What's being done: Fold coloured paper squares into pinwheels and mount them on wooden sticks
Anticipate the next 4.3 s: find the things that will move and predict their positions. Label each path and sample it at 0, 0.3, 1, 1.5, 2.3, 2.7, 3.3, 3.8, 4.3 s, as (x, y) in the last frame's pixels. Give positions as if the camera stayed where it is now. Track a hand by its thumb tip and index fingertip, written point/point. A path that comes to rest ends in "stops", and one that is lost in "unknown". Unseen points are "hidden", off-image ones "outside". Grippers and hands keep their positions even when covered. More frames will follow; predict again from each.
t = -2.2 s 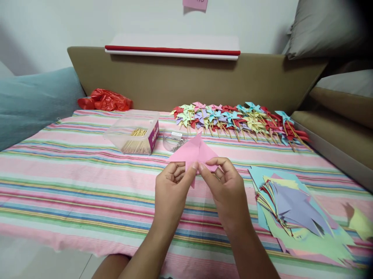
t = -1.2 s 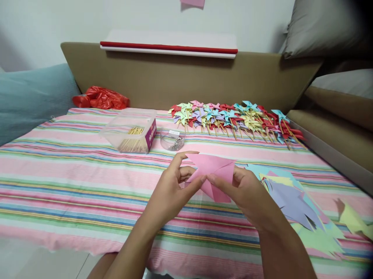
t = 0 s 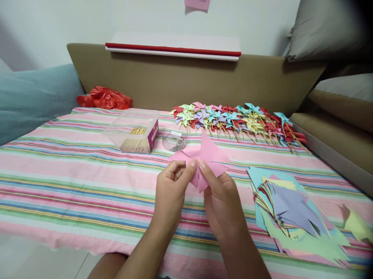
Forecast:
pink pinwheel paper: (201, 160) (195, 159) (195, 160) (198, 161) (199, 160) (212, 169) (220, 158) (199, 162) (190, 162)
left hand: (198, 162)/(196, 168) (192, 159)/(190, 167) (194, 160)/(190, 171) (199, 162)/(191, 172) (199, 162)/(192, 175) (207, 169)/(198, 181) (216, 172)/(207, 162) (197, 161)/(195, 174) (189, 157)/(187, 167)
right hand: (201, 160)/(196, 159) (215, 160)/(215, 152) (207, 176)/(205, 177) (206, 170)/(208, 171) (203, 168)/(208, 173) (210, 170)/(206, 166) (221, 157)/(218, 161) (199, 164)/(195, 164) (206, 180)/(204, 169)

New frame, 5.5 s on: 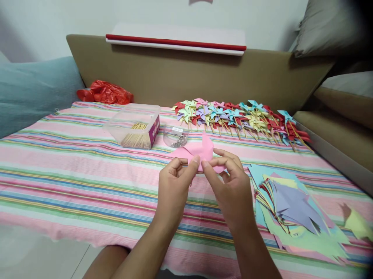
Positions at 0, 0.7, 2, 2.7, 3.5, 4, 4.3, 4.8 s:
pink pinwheel paper: (199, 156) (201, 155) (193, 154) (198, 179) (175, 168) (169, 167) stops
left hand: (200, 157)/(197, 170) (201, 159)/(199, 170) (193, 154)/(187, 173) (185, 175)/(189, 192) (159, 165)/(175, 186) (155, 163)/(167, 184) (156, 163)/(169, 183) (158, 164)/(171, 182)
right hand: (205, 164)/(207, 168) (206, 163)/(208, 168) (200, 173)/(204, 169) (179, 134)/(177, 137) (171, 144)/(174, 144) (171, 146)/(174, 145) (171, 146)/(174, 145) (174, 147)/(177, 144)

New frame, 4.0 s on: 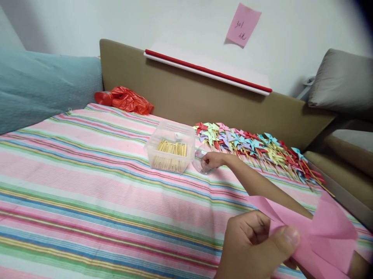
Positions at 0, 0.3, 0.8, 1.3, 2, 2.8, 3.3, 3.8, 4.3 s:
pink pinwheel paper: (312, 235) (312, 234) (311, 234) (308, 233) (259, 198) (268, 197) (269, 195) (272, 204) (280, 206)
left hand: (302, 230)/(285, 248) (300, 229)/(289, 247) (300, 229)/(289, 246) (300, 227)/(288, 246) (258, 194)/(257, 209) (276, 200)/(264, 205) (275, 197)/(263, 207) (269, 204)/(259, 217) (288, 211)/(276, 218)
right hand: (202, 169)/(202, 167) (202, 170)/(202, 167) (205, 170)/(205, 167) (204, 169)/(206, 167) (258, 212)/(258, 213) (266, 222)/(255, 213) (271, 229)/(259, 216) (297, 221)/(290, 220) (290, 220)/(285, 220)

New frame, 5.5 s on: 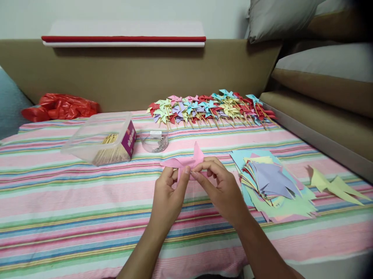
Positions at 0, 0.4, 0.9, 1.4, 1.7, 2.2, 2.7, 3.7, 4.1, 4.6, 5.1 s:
pink pinwheel paper: (188, 164) (189, 164) (194, 164) (196, 168) (193, 168) (197, 164) (225, 158) (222, 157) (224, 153) (214, 168) (193, 190)
wooden stick: hidden hidden hidden hidden hidden hidden hidden hidden (157, 145) (191, 166) (185, 172)
left hand: (190, 170)/(189, 171) (190, 170)/(190, 176) (193, 173)/(193, 169) (193, 174)/(193, 170) (192, 172)/(190, 176) (179, 170)/(179, 174) (114, 131)/(111, 132) (117, 128)/(111, 125) (158, 150)/(161, 147) (195, 170)/(198, 167) (190, 185)/(190, 172)
right hand: (195, 172)/(194, 174) (196, 171)/(201, 168) (198, 170)/(204, 151) (198, 170)/(196, 169) (196, 170)/(198, 174) (199, 167)/(201, 168) (225, 159)/(222, 151) (225, 157)/(222, 153) (228, 156)/(224, 151) (218, 166)/(214, 165) (208, 184)/(202, 186)

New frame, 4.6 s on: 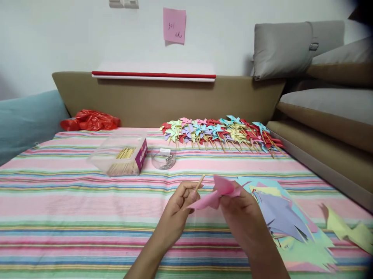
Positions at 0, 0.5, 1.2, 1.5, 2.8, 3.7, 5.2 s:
pink pinwheel paper: (217, 195) (193, 214) (197, 211) (198, 211) (202, 187) (171, 167) (177, 125)
wooden stick: (196, 189) (190, 195) (194, 199) (195, 200) (189, 213) (182, 190) hidden
metal thumbtack: hidden hidden hidden hidden (202, 188) (175, 166) hidden
left hand: (199, 194)/(203, 190) (194, 209)/(195, 196) (193, 207)/(196, 200) (192, 208)/(196, 202) (200, 207)/(199, 203) (184, 180)/(177, 176) (161, 183)/(170, 204)
right hand: (221, 193)/(217, 191) (210, 210)/(204, 211) (213, 207)/(206, 207) (213, 206)/(207, 206) (210, 188)/(220, 175) (183, 202)/(187, 218) (179, 132)/(183, 132)

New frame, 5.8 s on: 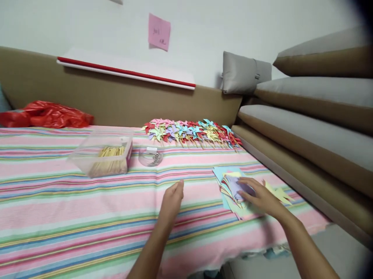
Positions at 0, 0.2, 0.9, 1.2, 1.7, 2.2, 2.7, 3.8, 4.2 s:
purple paper square: (238, 185) (238, 185) (238, 185) (238, 185) (238, 185) (238, 185) (254, 179) (176, 179) (174, 180)
left hand: (183, 178)/(178, 195) (194, 182)/(186, 197) (198, 182)/(191, 198) (196, 182)/(189, 198) (197, 182)/(189, 199) (199, 183)/(190, 199) (199, 183)/(190, 200) (175, 182)/(173, 178) (179, 184)/(175, 189)
right hand: (240, 191)/(238, 184) (238, 198)/(235, 185) (240, 196)/(236, 184) (239, 196)/(235, 184) (243, 196)/(237, 187) (242, 192)/(237, 182) (251, 180)/(246, 177) (185, 181)/(184, 177) (187, 179)/(187, 173)

